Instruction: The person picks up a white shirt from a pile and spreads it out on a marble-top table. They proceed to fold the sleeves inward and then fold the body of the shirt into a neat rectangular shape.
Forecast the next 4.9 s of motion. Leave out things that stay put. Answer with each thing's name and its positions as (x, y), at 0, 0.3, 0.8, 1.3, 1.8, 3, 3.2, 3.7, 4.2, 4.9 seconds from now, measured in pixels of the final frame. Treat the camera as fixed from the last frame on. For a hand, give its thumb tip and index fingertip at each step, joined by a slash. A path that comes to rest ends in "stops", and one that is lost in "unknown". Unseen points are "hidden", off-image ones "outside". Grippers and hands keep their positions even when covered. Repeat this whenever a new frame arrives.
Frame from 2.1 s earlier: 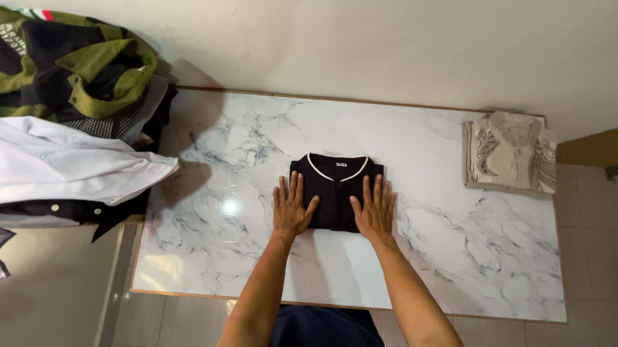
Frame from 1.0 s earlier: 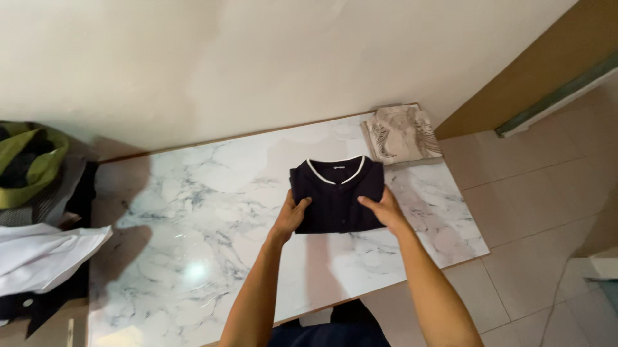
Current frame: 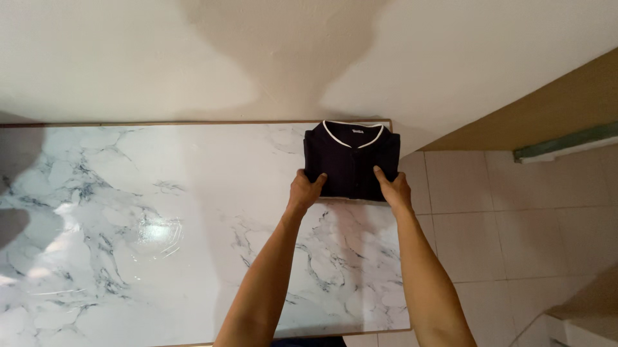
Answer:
folded navy shirt with white collar trim: (351, 163) (354, 162) (346, 165) (344, 164) (338, 154) stops
white long-sleeved shirt: outside outside outside outside outside outside outside outside outside (206, 220)
left hand: (324, 175)/(309, 176) (329, 171)/(316, 170) (323, 175)/(307, 172) (307, 174)/(280, 165) (51, 200)/(42, 190) outside outside outside outside (7, 288)/(20, 266)
right hand: (375, 168)/(390, 177) (380, 164)/(386, 170) (371, 171)/(385, 181) (371, 164)/(401, 158) (142, 177)/(163, 145) outside outside outside outside (158, 308)/(174, 298)

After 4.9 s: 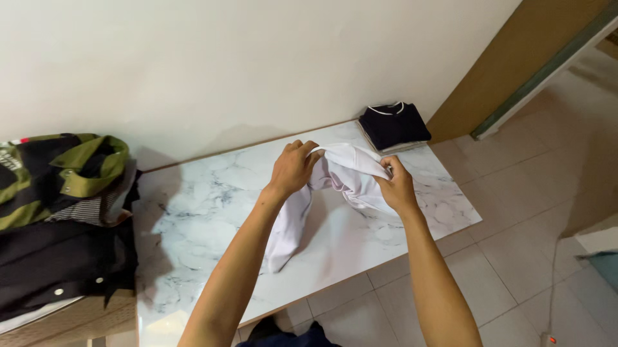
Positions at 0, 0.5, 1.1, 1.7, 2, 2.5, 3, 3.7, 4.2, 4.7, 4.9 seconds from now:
white long-sleeved shirt: (328, 183) (323, 195) (312, 185) (294, 188) (292, 189) (298, 195) (298, 196) (286, 182) (283, 178) (275, 183) (279, 187)
left hand: (321, 153)/(315, 150) (323, 148)/(319, 141) (296, 143)/(288, 136) (353, 187)/(331, 194) (333, 153)/(331, 161) (320, 147)/(309, 117) (293, 138)/(287, 146) (300, 132)/(285, 107) (263, 127)/(247, 121) (250, 122)/(236, 122) (263, 119)/(245, 112)
right hand: (372, 174)/(380, 165) (382, 163)/(385, 153) (379, 128)/(376, 123) (342, 121)/(338, 126) (341, 107)/(334, 113) (324, 167)/(320, 155) (316, 147)/(315, 144) (304, 149)/(298, 145) (312, 116)/(313, 126) (306, 157)/(302, 142) (288, 169)/(283, 150)

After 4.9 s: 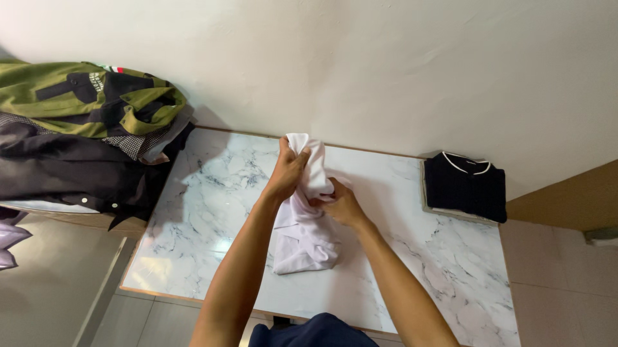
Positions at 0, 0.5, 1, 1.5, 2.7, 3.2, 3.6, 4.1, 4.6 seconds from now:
white long-sleeved shirt: (306, 207) (307, 203) (305, 198) (306, 200) (312, 198) (328, 149) (323, 158) (328, 180) (319, 173)
left hand: (309, 149)/(296, 134) (314, 171)/(303, 131) (311, 163)/(300, 127) (305, 181)/(277, 137) (281, 150)/(287, 129) (230, 81)/(236, 70) (230, 139)/(251, 134) (238, 156)/(250, 140) (232, 131)/(245, 121)
right hand: (313, 202)/(317, 182) (333, 195)/(324, 183) (328, 174)/(321, 169) (346, 156)/(347, 166) (348, 162)/(354, 155) (435, 132)/(436, 117) (433, 138)/(426, 126) (415, 167)/(408, 152) (419, 162)/(415, 149)

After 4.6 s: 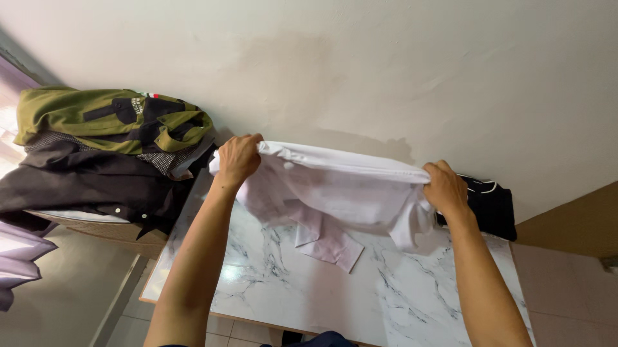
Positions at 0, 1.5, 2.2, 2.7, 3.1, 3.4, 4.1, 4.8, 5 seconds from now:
white long-sleeved shirt: (330, 191) (335, 123) (323, 215) (333, 228) (333, 226) (332, 226) (327, 228) (329, 234) (327, 237)
left hand: (248, 150)/(261, 141) (248, 100)/(258, 95) (243, 271)/(252, 254) (254, 284)/(234, 259) (239, 289)/(234, 272) (234, 270)/(232, 264) (232, 279)/(214, 279) (224, 279)/(214, 273) (225, 264)/(209, 256)
right hand: (427, 182)/(423, 170) (438, 138)/(449, 127) (394, 275)/(389, 268) (400, 308)/(396, 299) (400, 302)/(412, 301) (401, 304)/(418, 301) (399, 307)/(419, 303) (412, 321)/(428, 312) (408, 309)/(429, 305)

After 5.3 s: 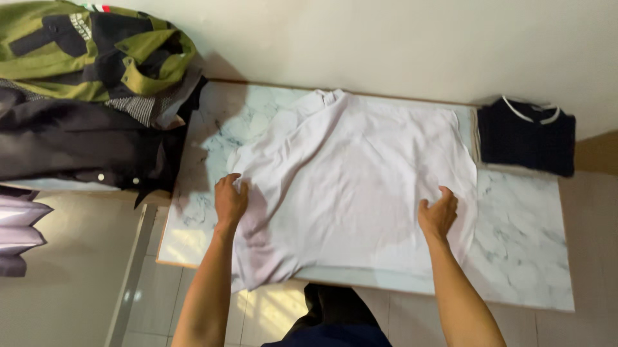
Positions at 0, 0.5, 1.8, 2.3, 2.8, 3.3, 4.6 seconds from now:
white long-sleeved shirt: (350, 188) (347, 183) (350, 185) (353, 196) (351, 193) (351, 193) (350, 206)
left hand: (243, 184)/(237, 175) (281, 131)/(270, 117) (272, 119)/(265, 121) (263, 127)/(257, 129) (290, 164)/(287, 144) (300, 220)/(286, 199) (406, 206)/(411, 190)
right hand: (424, 202)/(443, 190) (355, 99)/(354, 94) (402, 103)/(407, 96) (433, 137)/(446, 131) (435, 164)/(447, 153) (424, 241)/(441, 228) (475, 209)/(484, 206)

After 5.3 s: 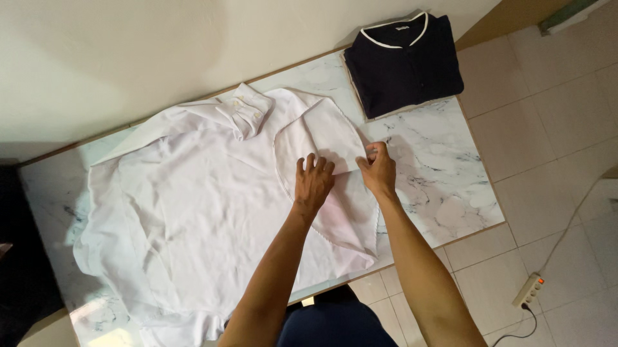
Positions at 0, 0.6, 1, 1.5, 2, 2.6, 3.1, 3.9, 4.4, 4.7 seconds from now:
white long-sleeved shirt: (227, 207) (223, 211) (225, 219) (220, 224) (223, 203) stops
left hand: (328, 176)/(328, 167) (294, 182)/(278, 172) (298, 207)/(278, 189) (330, 217)/(313, 187) (240, 256)/(231, 232) (236, 252)/(226, 227) (233, 247)/(222, 224) (121, 282)/(100, 265) (152, 272)/(136, 253) (155, 271)/(136, 254)
right hand: (358, 160)/(369, 149) (334, 200)/(341, 191) (335, 258)/(350, 235) (369, 261)/(374, 256) (266, 247)/(267, 224) (335, 198)/(351, 178) (331, 229)/(345, 206) (260, 232)/(274, 207) (263, 237)/(267, 212) (327, 212)/(344, 192)

